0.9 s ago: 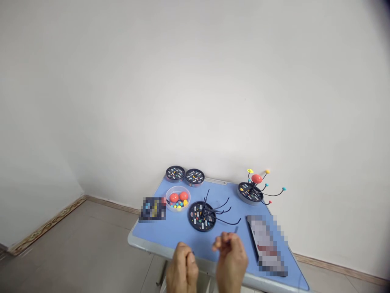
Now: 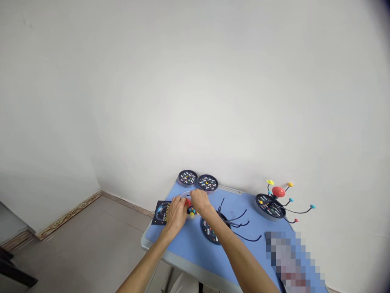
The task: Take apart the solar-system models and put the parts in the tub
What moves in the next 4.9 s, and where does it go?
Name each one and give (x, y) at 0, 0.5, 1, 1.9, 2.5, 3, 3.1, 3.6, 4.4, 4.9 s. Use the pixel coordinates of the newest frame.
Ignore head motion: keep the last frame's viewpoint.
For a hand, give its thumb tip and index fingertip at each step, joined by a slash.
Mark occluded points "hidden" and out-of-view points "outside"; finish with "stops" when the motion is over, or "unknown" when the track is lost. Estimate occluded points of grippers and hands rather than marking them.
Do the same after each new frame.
curved black plastic rod: hidden hidden (218, 216) (218, 212) (210, 218) (236, 252) (236, 254) (239, 261) (210, 203) (192, 197)
left hand: (185, 203)/(187, 205) (188, 205)/(191, 206) (217, 221)/(219, 220) (218, 213)/(217, 209) (211, 219)/(210, 220) (227, 257)/(227, 254) (227, 261)/(228, 259) (231, 274)/(235, 271) (188, 209)/(192, 211) (186, 206)/(189, 205)
right hand: (195, 198)/(192, 198) (203, 192)/(201, 194) unknown

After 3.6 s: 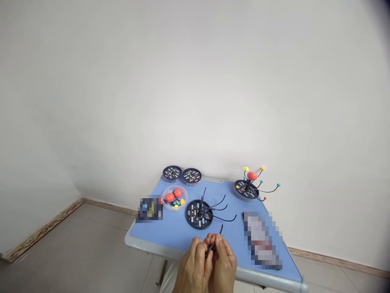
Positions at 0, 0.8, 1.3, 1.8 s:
curved black plastic rod: (216, 240) (190, 194) (176, 191) hidden
left hand: (207, 252)/(212, 249) (170, 202)/(174, 204) (170, 200)/(173, 199) (170, 198)/(174, 200)
right hand: (217, 235)/(211, 244) (189, 195)/(191, 208) (178, 195)/(179, 194) (197, 186)/(198, 195)

